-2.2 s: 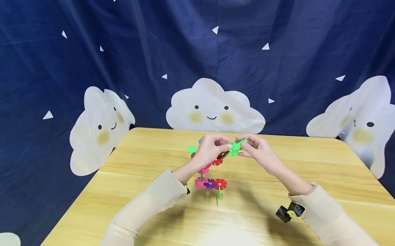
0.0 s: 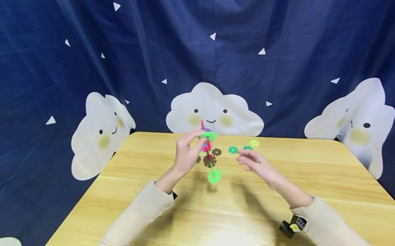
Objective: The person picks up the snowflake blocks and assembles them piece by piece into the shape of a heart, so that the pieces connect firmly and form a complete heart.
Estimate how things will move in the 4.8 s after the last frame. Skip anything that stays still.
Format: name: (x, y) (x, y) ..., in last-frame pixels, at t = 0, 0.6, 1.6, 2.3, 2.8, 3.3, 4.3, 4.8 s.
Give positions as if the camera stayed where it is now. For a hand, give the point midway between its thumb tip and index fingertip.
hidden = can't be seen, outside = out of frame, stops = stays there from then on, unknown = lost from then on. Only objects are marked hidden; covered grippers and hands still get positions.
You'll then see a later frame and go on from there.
multicolored snowflake block chain: (209, 149) (210, 165) (202, 169) (197, 167) (199, 166) (200, 167) (202, 167) (205, 165)
teal snowflake block: (248, 148) (248, 148) (248, 148) (247, 149) (241, 163) (243, 167) (234, 151) (230, 152)
left hand: (207, 136) (224, 132) (227, 148) (221, 146) (223, 145) (223, 149) (222, 145) (225, 141)
right hand: (236, 157) (228, 152) (222, 161) (246, 144) (244, 163) (242, 169) (231, 154) (228, 157)

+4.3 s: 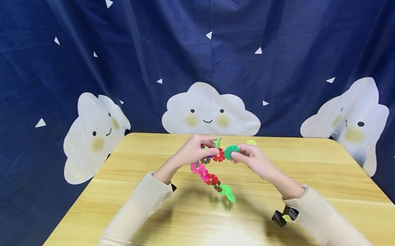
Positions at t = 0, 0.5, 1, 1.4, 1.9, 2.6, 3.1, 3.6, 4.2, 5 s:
teal snowflake block: (232, 152) (228, 153) (229, 156) (230, 158) (239, 148) (235, 138) (232, 145) (232, 146) (232, 147) (240, 147)
left hand: (220, 146) (223, 142) (224, 142) (228, 148) (221, 139) (228, 153) (226, 158) (224, 161) (225, 164) (229, 155)
right hand: (229, 156) (226, 158) (227, 161) (228, 162) (235, 151) (234, 135) (230, 139) (229, 141) (228, 142) (240, 142)

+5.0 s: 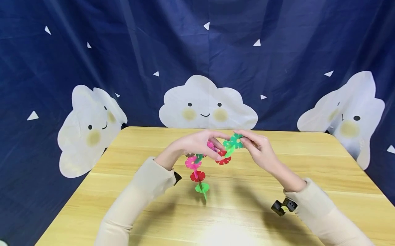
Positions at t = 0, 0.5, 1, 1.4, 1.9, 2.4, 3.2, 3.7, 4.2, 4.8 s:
multicolored snowflake block chain: (194, 163) (197, 166) (198, 171) (194, 168) (192, 169) (191, 169) (190, 167) (189, 168) (179, 163) (176, 165)
teal snowflake block: (238, 141) (241, 140) (234, 142) (229, 145) (226, 142) (223, 140) (222, 138) (219, 137) (206, 133) (204, 135)
left hand: (226, 150) (227, 152) (228, 160) (225, 160) (222, 158) (219, 153) (220, 134) (219, 132) (207, 129) (206, 132)
right hand: (237, 136) (241, 135) (233, 138) (226, 142) (225, 137) (225, 137) (225, 132) (223, 131) (216, 147) (204, 162)

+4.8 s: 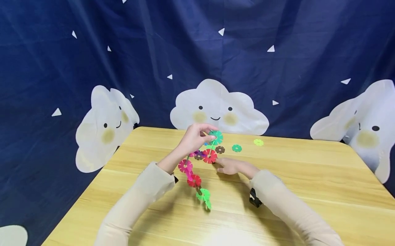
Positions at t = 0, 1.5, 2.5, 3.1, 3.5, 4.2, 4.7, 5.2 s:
multicolored snowflake block chain: (186, 166) (189, 168) (195, 169) (195, 170) (197, 173) (198, 170) (195, 171) (196, 168)
teal snowflake block: (215, 137) (220, 140) (227, 144) (228, 147) (228, 145) (223, 144) (218, 142) (219, 140)
brown snowflake block: (214, 161) (234, 144) (237, 141) (235, 144) (235, 142) (230, 137) (226, 134) (228, 134)
left hand: (217, 134) (221, 136) (230, 140) (229, 144) (228, 142) (233, 137) (229, 135) (230, 136)
right hand: (214, 165) (233, 142) (240, 141) (237, 144) (236, 139) (231, 139) (240, 133) (238, 151)

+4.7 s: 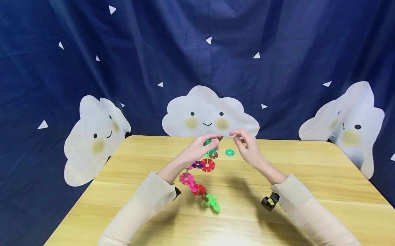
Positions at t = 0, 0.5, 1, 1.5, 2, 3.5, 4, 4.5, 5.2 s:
teal snowflake block: (210, 147) (210, 145) (209, 143) (210, 144) (210, 143) (217, 148) stops
brown snowflake block: (217, 139) (219, 138) (218, 136) (219, 138) (219, 138) (225, 142) stops
teal snowflake block: (230, 152) (230, 153) (231, 167) (232, 177) (233, 143) (236, 136) stops
left hand: (220, 139) (221, 140) (220, 138) (221, 140) (222, 140) (226, 132) (231, 141) (232, 144) (227, 131)
right hand: (231, 137) (230, 155) (231, 167) (231, 179) (230, 144) (235, 135) (234, 133) (233, 134) (236, 134)

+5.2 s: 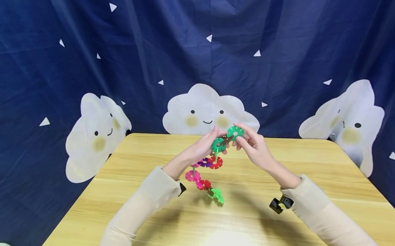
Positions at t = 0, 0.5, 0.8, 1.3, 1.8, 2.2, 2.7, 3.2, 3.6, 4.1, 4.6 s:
multicolored snowflake block chain: (194, 174) (194, 175) (192, 173) (191, 174) (193, 176) (193, 176) (187, 170) (189, 164) (191, 161) (189, 160) (185, 159)
left hand: (227, 129) (225, 129) (225, 127) (226, 130) (226, 132) (226, 131) (225, 130) (223, 130) (219, 137) stops

